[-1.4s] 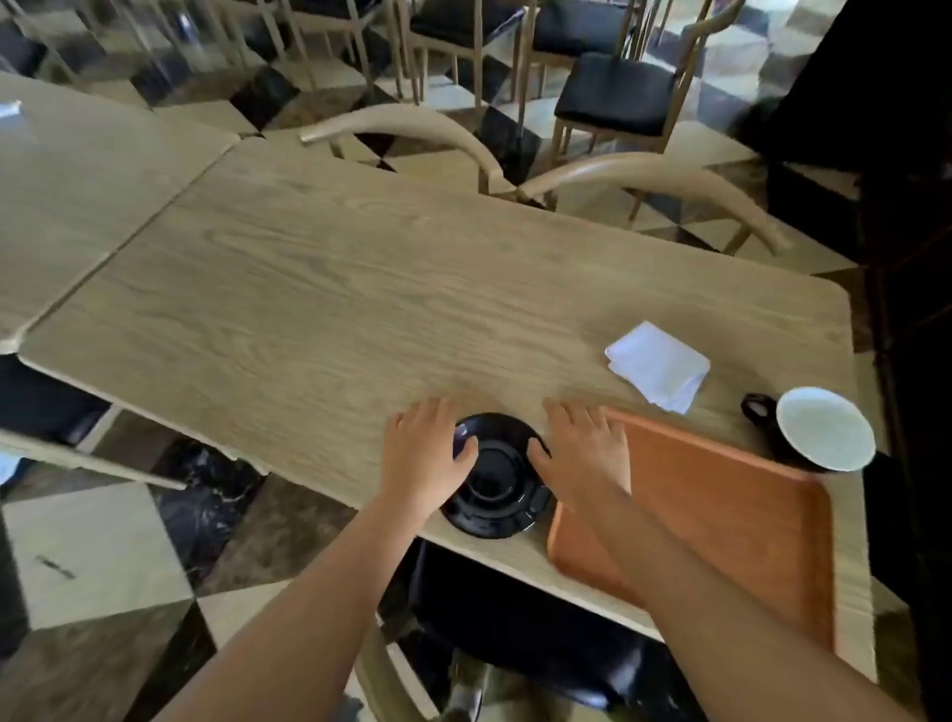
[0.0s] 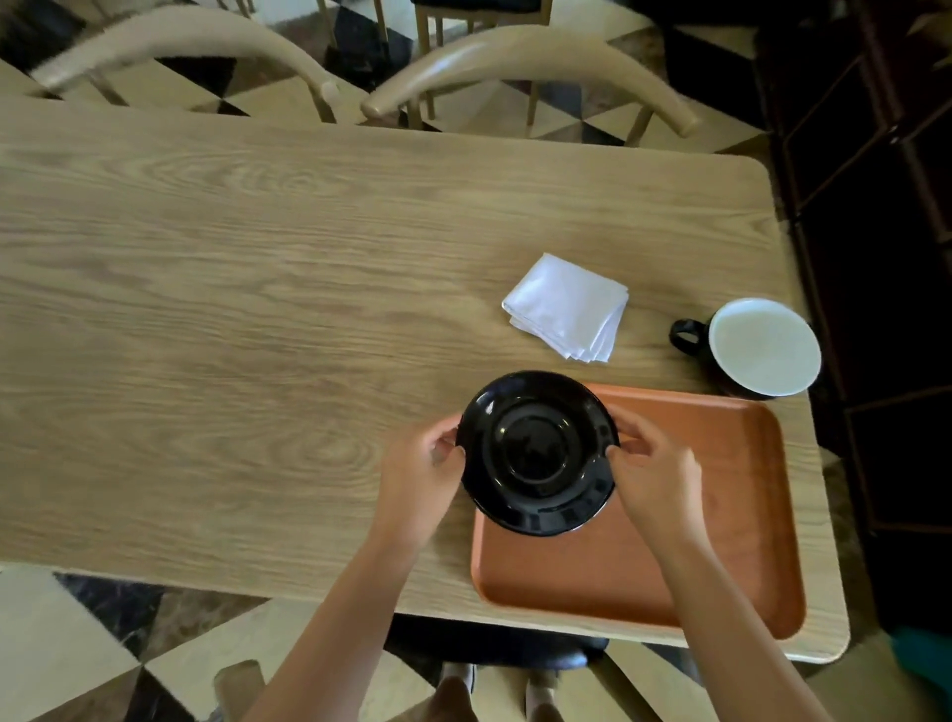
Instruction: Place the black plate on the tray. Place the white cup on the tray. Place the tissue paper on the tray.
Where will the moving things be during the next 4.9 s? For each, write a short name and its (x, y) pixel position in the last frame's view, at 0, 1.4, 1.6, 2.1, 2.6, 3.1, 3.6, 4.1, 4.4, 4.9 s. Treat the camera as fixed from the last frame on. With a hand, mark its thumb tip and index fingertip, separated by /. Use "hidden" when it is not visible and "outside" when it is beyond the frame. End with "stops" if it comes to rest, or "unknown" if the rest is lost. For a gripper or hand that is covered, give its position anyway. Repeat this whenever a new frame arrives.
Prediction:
black cup with white interior: (760, 350) (760, 350) (760, 350) (772, 351) (758, 432) (754, 427) (767, 427) stops
left hand: (458, 450)/(495, 415) (696, 402)/(724, 333) (700, 398)/(711, 347) (719, 396)/(714, 367) (729, 472)/(706, 443) (723, 465)/(701, 436) (659, 395)/(638, 355) (531, 303)/(522, 266) (533, 306)/(527, 279) (537, 297)/(541, 291)
right hand: (614, 449)/(593, 408) (776, 413)/(787, 363) (768, 422)/(778, 386) (789, 417)/(807, 393) (781, 492)/(796, 468) (790, 480)/(795, 458) (775, 394)/(771, 367) (586, 315)/(601, 268) (581, 323)/(594, 274) (587, 326)/(593, 279)

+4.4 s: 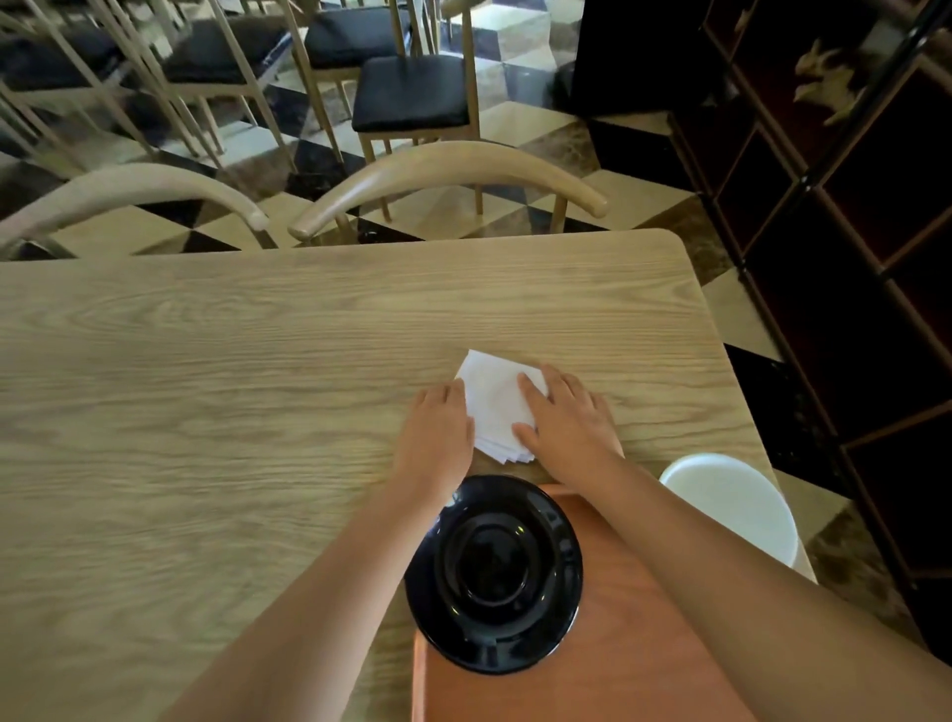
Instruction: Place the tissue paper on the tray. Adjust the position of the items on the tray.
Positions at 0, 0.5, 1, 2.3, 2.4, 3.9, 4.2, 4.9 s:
black plate: (494, 572) (494, 572) (494, 572) (494, 572) (494, 572) (512, 624) (512, 624) (515, 635)
folded white tissue paper: (501, 405) (495, 404) (482, 455) (708, 695) (708, 699) (716, 704) stops
left hand: (462, 406)/(455, 378) (463, 399)/(467, 391) (437, 463)/(445, 447) outside/(656, 703) outside/(661, 705) outside/(508, 719) outside/(508, 721) (667, 587)/(674, 553)
right hand: (515, 417)/(523, 364) (521, 421)/(522, 369) (507, 453)/(523, 417) outside/(752, 670) outside/(740, 681) outside/(569, 695) outside/(567, 695) (763, 598)/(763, 561)

